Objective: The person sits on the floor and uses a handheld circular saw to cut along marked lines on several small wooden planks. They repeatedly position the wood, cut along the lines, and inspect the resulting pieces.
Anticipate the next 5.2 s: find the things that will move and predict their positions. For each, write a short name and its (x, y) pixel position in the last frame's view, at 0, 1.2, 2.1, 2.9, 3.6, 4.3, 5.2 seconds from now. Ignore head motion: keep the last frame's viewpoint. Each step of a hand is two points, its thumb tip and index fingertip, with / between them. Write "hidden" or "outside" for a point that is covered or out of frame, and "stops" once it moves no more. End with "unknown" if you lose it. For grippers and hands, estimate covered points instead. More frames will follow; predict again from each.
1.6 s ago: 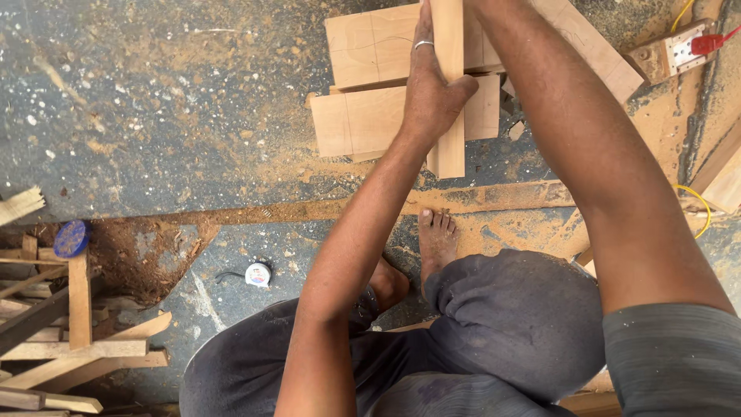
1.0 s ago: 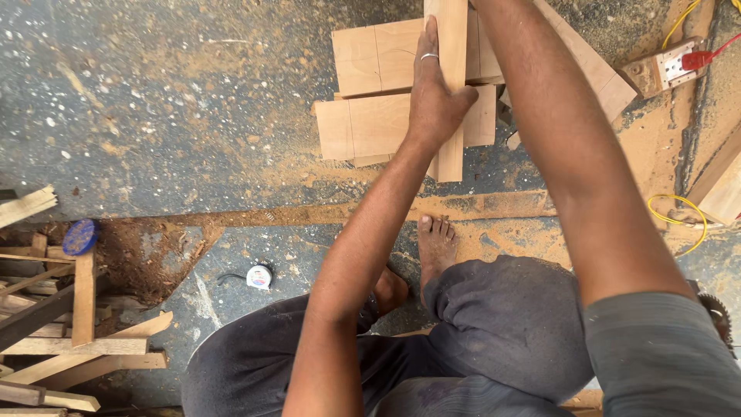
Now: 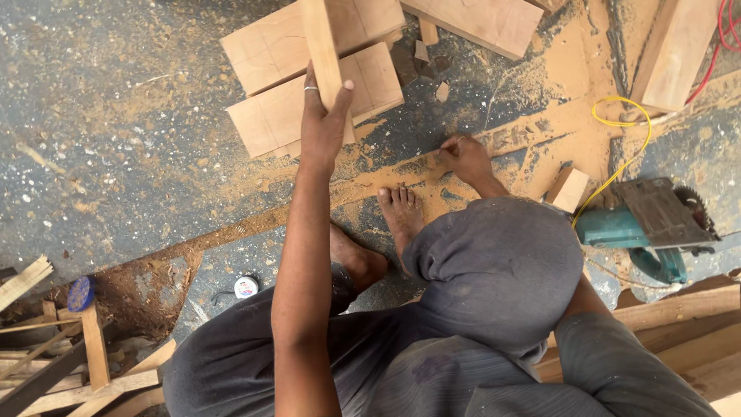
short wooden plank with pencil marks: (325, 58) (321, 38) (307, 57) (174, 173) (163, 173) stops
longer wooden plank with pencil marks: (477, 16) (471, 44) (489, 43) (459, 45) (320, 75) (316, 51) (315, 68)
wooden-handled marking tool: (445, 156) (442, 158) (442, 158) (442, 158) (442, 158) (431, 120) (330, 106)
left hand: (351, 83)/(313, 60) (344, 93)/(317, 76) (303, 107)/(281, 103) (199, 204)/(198, 210) (396, 129)/(321, 92) (362, 103)/(309, 72) (367, 96)/(313, 69)
right hand: (443, 153)/(448, 148) (469, 69)/(481, 63) (477, 91)/(505, 75) (468, 81)/(475, 59) (428, 83)/(423, 73) (438, 136)/(440, 134) (359, 111)/(347, 93)

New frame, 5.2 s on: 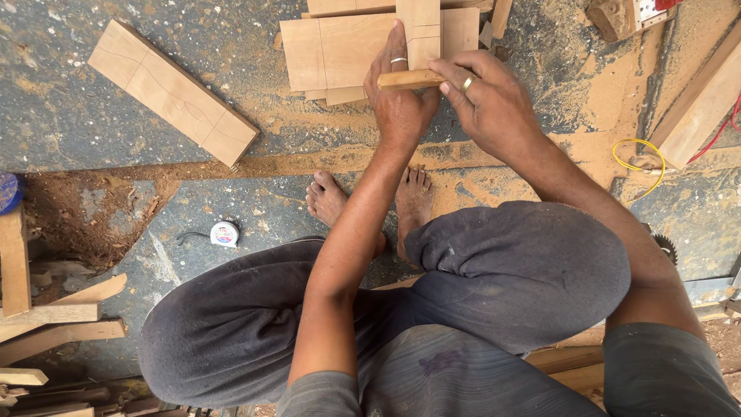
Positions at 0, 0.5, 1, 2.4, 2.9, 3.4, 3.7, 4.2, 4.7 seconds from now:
longer wooden plank with pencil marks: (420, 29) (425, 34) (421, 28) outside (419, 9) outside outside (392, 59) (446, 12)
wooden-handled marking tool: (415, 79) (412, 50) hidden hidden hidden outside (505, 65) (490, 51) (465, 63)
left hand: (437, 73)/(391, 25) (428, 78)/(398, 28) (434, 82)/(395, 28) (444, 29)/outside (444, 29)/outside (416, 11)/outside outside (377, 143)/(345, 135) (448, 82)/(418, 70)
right hand: (442, 92)/(434, 67) (446, 58)/(436, 42) outside unknown

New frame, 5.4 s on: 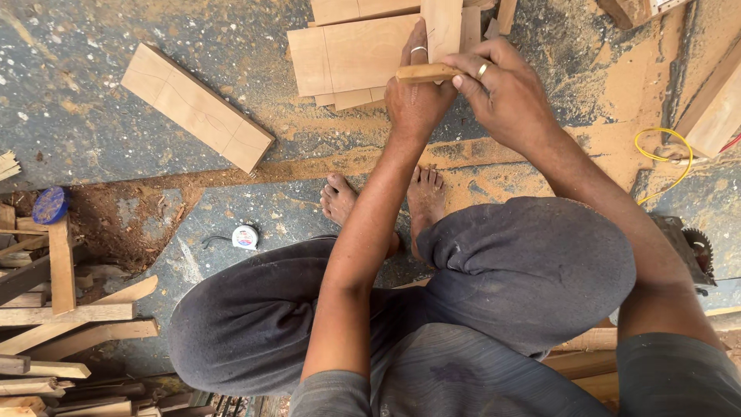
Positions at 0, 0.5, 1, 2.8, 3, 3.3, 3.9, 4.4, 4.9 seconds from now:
longer wooden plank with pencil marks: (442, 25) (445, 38) (440, 33) (445, 17) outside outside (382, 25) (401, 57) (359, 39)
wooden-handled marking tool: (428, 73) hidden hidden hidden hidden outside (497, 144) stops
teal and silver circular saw: (685, 251) (685, 251) (685, 251) (685, 251) (685, 251) (685, 251) (685, 251) (685, 251) (668, 235)
left hand: (457, 70)/(417, 28) (449, 69)/(416, 25) (461, 99)/(412, 56) (466, 36)/outside (460, 38)/outside (462, 28)/outside (391, 66)/(386, 46) (381, 100)/(393, 45) (345, 75)/(347, 1)
right hand: (456, 81)/(449, 58) (467, 27)/(470, 18) outside unknown

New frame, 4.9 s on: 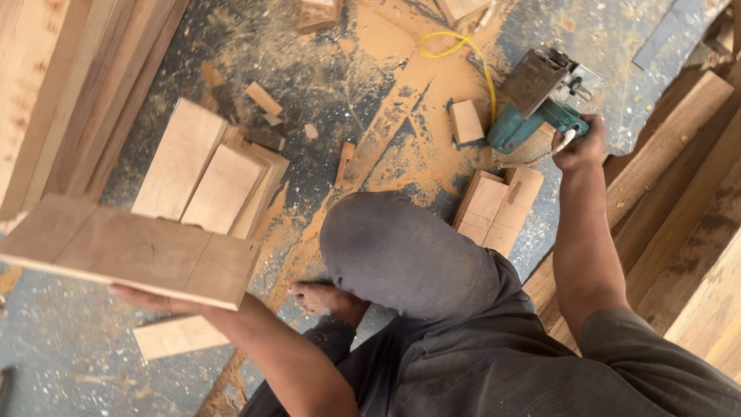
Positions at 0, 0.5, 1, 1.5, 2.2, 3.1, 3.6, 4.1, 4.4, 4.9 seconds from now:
longer wooden plank with pencil marks: (130, 253) (110, 266) (141, 270) (168, 237) (163, 224) (171, 224) (166, 227) (172, 228) stops
teal and silver circular saw: (540, 100) (477, 66) (148, 153) (114, 196) (130, 177) (95, 210) (110, 193) (121, 189) (129, 185) (158, 156)
left hand: (120, 289)/(115, 238) (100, 288)/(122, 253) (123, 286)/(134, 256) (152, 253)/(157, 231) (151, 236)/(164, 223) (161, 230)/(159, 221) (158, 233)/(157, 223) (165, 230)/(150, 222) (164, 230)/(148, 224) (170, 231)/(138, 222)
right hand: (592, 109)/(576, 111) (536, 19)/(540, 4) (239, 77)/(219, 55) (194, 136)/(176, 131) (182, 133)/(201, 137) (181, 194)/(191, 211) (194, 212)/(212, 194) (194, 200)/(208, 198) (201, 168)/(199, 142) (202, 151)/(191, 67)

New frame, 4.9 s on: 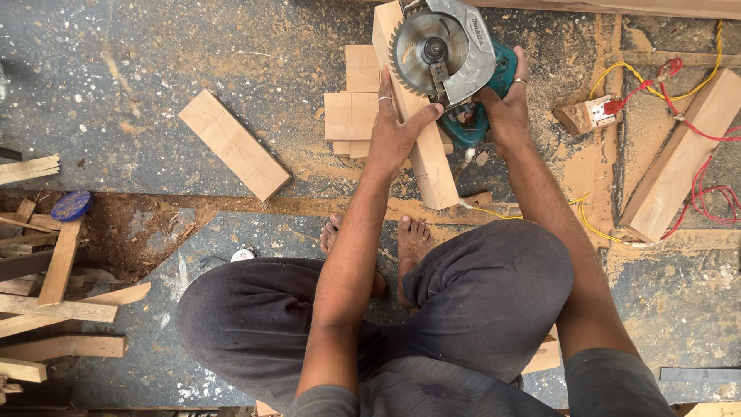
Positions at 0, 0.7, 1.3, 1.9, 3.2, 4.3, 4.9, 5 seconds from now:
longer wooden plank with pencil marks: (416, 107) (419, 111) (421, 107) (419, 108) (408, 112) (401, 118) stops
left hand: (437, 110)/(382, 71) (438, 107)/(384, 74) (440, 106)/(386, 75) (439, 106)/(387, 74) (430, 124)/(381, 80) stops
right hand: (473, 91)/(522, 51) (455, 121)/(474, 109) (474, 107)/(461, 123) (458, 117)/(466, 111) (492, 75)/(519, 33) (491, 68)/(514, 31) (488, 66)/(515, 26) (497, 67)/(530, 32)

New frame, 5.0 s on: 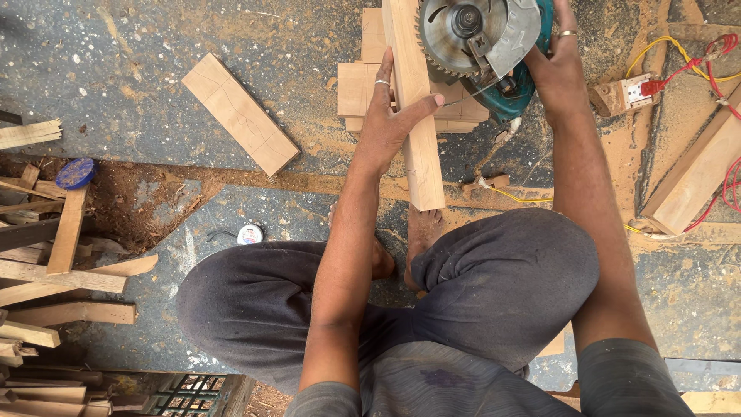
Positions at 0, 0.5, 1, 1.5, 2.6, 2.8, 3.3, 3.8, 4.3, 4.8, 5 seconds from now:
right hand: (523, 40)/(565, 1) (505, 85)/(498, 94) (515, 77)/(497, 95) (522, 74)/(494, 97) (494, 89)/(504, 80) (497, 87)/(505, 85) (523, 73)/(502, 95) (498, 86)/(501, 83) (523, 76)/(504, 93) (494, 91)/(507, 87) (498, 91)/(522, 71)

